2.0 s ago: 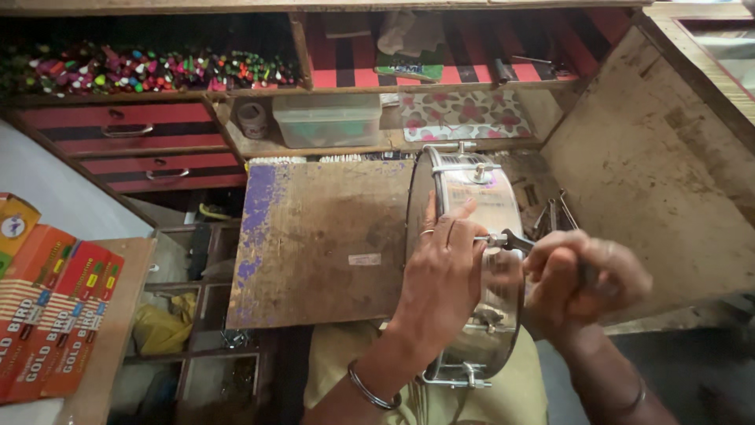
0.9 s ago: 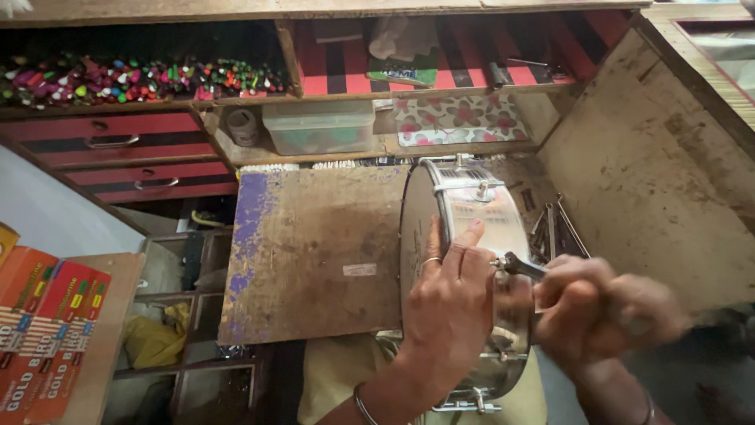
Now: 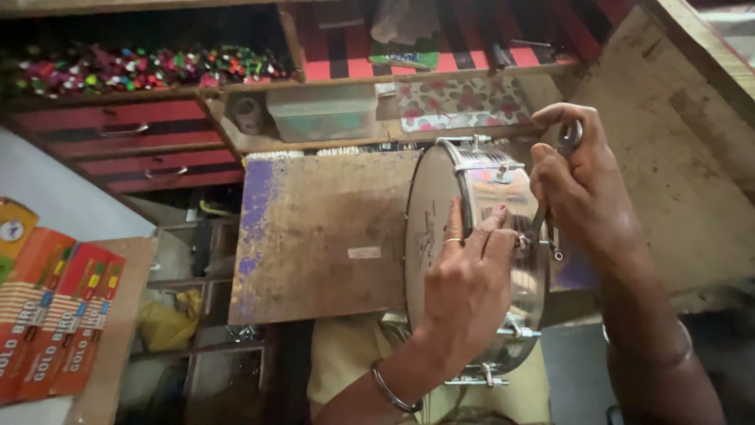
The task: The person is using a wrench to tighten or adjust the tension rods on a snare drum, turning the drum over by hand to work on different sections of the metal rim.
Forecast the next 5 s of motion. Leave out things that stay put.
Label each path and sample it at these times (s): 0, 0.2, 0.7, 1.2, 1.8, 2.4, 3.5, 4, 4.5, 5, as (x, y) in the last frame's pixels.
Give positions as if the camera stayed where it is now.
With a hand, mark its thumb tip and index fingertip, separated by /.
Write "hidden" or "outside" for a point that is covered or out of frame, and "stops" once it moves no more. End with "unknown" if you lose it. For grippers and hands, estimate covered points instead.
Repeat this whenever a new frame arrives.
open-ended steel wrench: (552, 187) (614, 196) (579, 265) (574, 221) (618, 211) (570, 275) (657, 201) (573, 261) (573, 239) (565, 181)
left hand: (503, 252)/(506, 236) (508, 257)/(507, 239) (510, 257)/(504, 237) (520, 252)/(508, 232) (516, 250)/(506, 222) (510, 259)/(506, 223) (513, 257)/(509, 224) (508, 260)/(505, 225) (510, 260)/(505, 222) (516, 265)/(516, 226)
right hand: (538, 147)/(546, 115) (592, 161)/(611, 130) (592, 266)/(630, 257) (571, 199)/(604, 174) (634, 178)/(671, 149) (566, 294)/(605, 291) (671, 160)/(711, 125) (586, 244)/(610, 236) (574, 217)/(608, 206) (551, 144)/(563, 117)

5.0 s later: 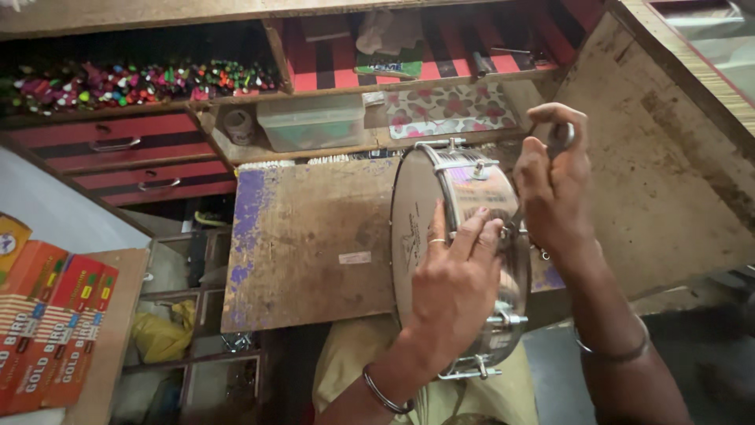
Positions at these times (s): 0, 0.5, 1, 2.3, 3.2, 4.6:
chrome snare drum: (461, 257) (457, 267) (452, 266) (457, 285) (440, 306) (441, 245)
open-ended steel wrench: (540, 177) (589, 235) (548, 268) (531, 297) hidden hidden
left hand: (498, 260)/(496, 222) (496, 266)/(487, 234) (493, 264)/(485, 226) (451, 218)/(423, 170) (419, 279)/(413, 262) (438, 221)/(429, 194)
right hand: (526, 142)/(536, 116) (609, 199)/(638, 181) (556, 281)/(559, 260) (518, 292)/(544, 265) (469, 331)/(455, 333) (490, 221)/(494, 236)

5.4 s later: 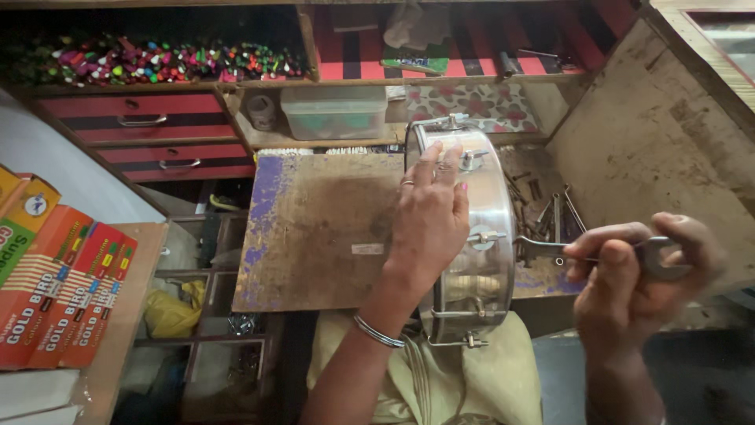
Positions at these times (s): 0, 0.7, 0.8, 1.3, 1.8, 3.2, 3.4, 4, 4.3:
chrome snare drum: (462, 230) (482, 232) (481, 229) (478, 225) stops
open-ended steel wrench: (599, 253) (573, 271) (570, 260) (558, 201) (578, 257) (583, 253) (563, 263) (564, 241) (572, 208)
left hand: (462, 189)/(456, 145) (506, 207)/(507, 164) (504, 203)/(503, 160) (506, 191)/(504, 151) (495, 183)/(492, 143) (504, 180)/(495, 135) (504, 177)/(494, 135) (504, 181)/(489, 132) (504, 184)/(491, 131)
right hand: (621, 239)/(660, 221) (584, 258)/(620, 249) (579, 246)/(615, 237) (556, 166)/(563, 146) (602, 256)/(630, 245) (594, 258)/(633, 244) (560, 291)/(592, 281) (570, 240)/(600, 235) (579, 190)/(598, 170)

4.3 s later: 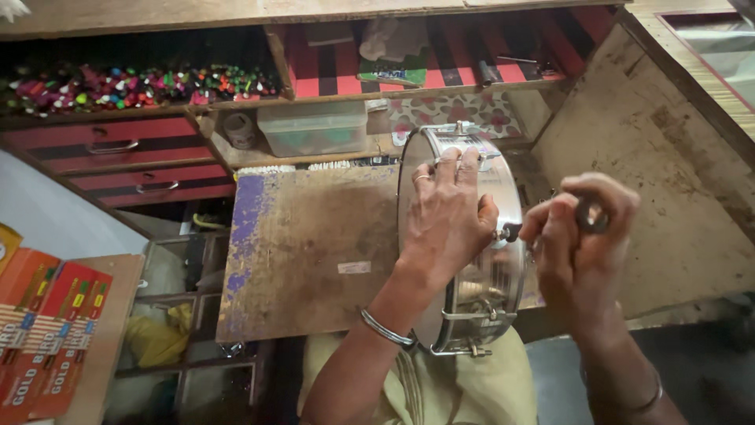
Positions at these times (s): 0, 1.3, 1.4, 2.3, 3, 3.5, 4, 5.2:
chrome snare drum: (462, 238) (460, 272) (460, 271) (464, 268) (465, 263) (466, 269) (463, 271) (463, 260)
open-ended steel wrench: (552, 224) (542, 272) (540, 271) (589, 221) (541, 244) (542, 187) (561, 247) (555, 191)
left hand: (485, 199)/(469, 147) (480, 273)/(473, 224) (482, 268)/(474, 226) (460, 263)/(471, 215) (476, 265)/(480, 225) (487, 262)/(491, 219) (471, 262)/(472, 214) (488, 266)/(490, 215)
right hand: (558, 206)/(575, 186) (546, 290)/(579, 276) (542, 279)/(570, 268) (613, 201)/(641, 181) (543, 235)/(566, 221) (544, 154)/(546, 135) (583, 238)/(612, 223) (564, 157)/(575, 141)

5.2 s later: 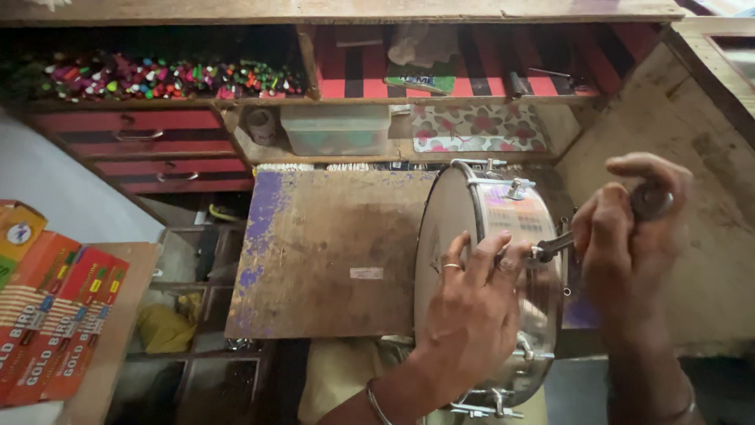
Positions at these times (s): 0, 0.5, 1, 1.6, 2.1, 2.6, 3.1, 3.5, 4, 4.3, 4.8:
chrome snare drum: (490, 286) (488, 303) (486, 304) (495, 283) (493, 305) (490, 317) (472, 321) (440, 324) (441, 317) (462, 287) (466, 284)
open-ended steel wrench: (598, 224) (646, 259) (585, 303) (620, 240) (602, 265) (638, 350) (532, 364) hidden hidden hidden hidden
left hand: (515, 294)/(522, 242) (503, 302)/(509, 257) (504, 308)/(513, 257) (523, 300)/(529, 246) (520, 288)/(512, 269) (493, 262)/(485, 211) (455, 302)/(448, 245) (387, 332)/(386, 276) (390, 334)/(383, 309) (417, 323)/(410, 311) (420, 310)/(415, 300)
right hand: (612, 189)/(626, 173) (649, 227)/(679, 200) (592, 305)/(626, 293) (631, 209)/(645, 191) (613, 220)/(621, 207) (647, 321)/(665, 295) (538, 318)/(525, 320) (468, 324)/(457, 323) (479, 299)/(468, 297) (475, 261)/(466, 261) (557, 234)/(550, 227)

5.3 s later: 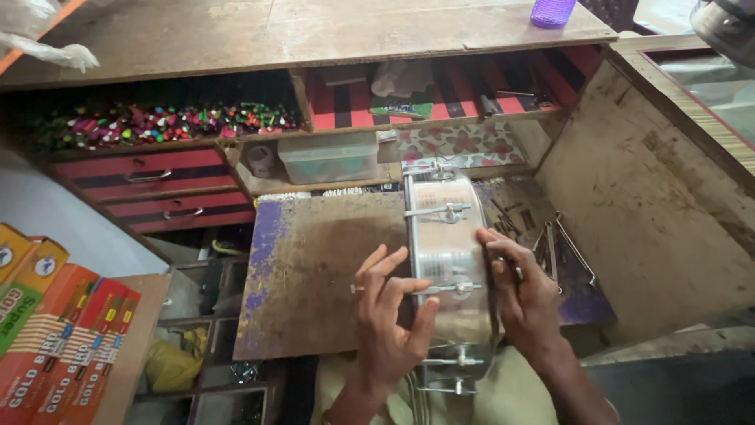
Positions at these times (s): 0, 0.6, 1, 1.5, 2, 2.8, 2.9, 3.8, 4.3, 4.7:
chrome snare drum: (451, 280) (454, 268) (455, 262) (452, 262) (453, 264) (462, 261) (460, 259) (461, 268) (458, 258) (460, 260)
open-ended steel wrench: (510, 269) (514, 249) (548, 253) (521, 253) (509, 254) (521, 268) (518, 263) (509, 256) (535, 247) (520, 308)
left hand: (430, 293)/(416, 279) (459, 208)/(434, 180) (458, 205)/(437, 178) (461, 205)/(439, 177) (460, 206)/(439, 179) (478, 207)/(461, 179) (474, 203)/(457, 176) (462, 240)/(460, 210) (448, 225)/(454, 199) (452, 221)/(453, 197)
right hand: (496, 259)/(492, 241) (506, 247)/(501, 229) (574, 230)/(572, 223) (539, 236)/(546, 230) (498, 230)/(534, 218) (519, 258)/(544, 244) (518, 268)/(541, 246) (509, 231)/(510, 207) (543, 233)/(565, 207) (515, 320)/(534, 310)

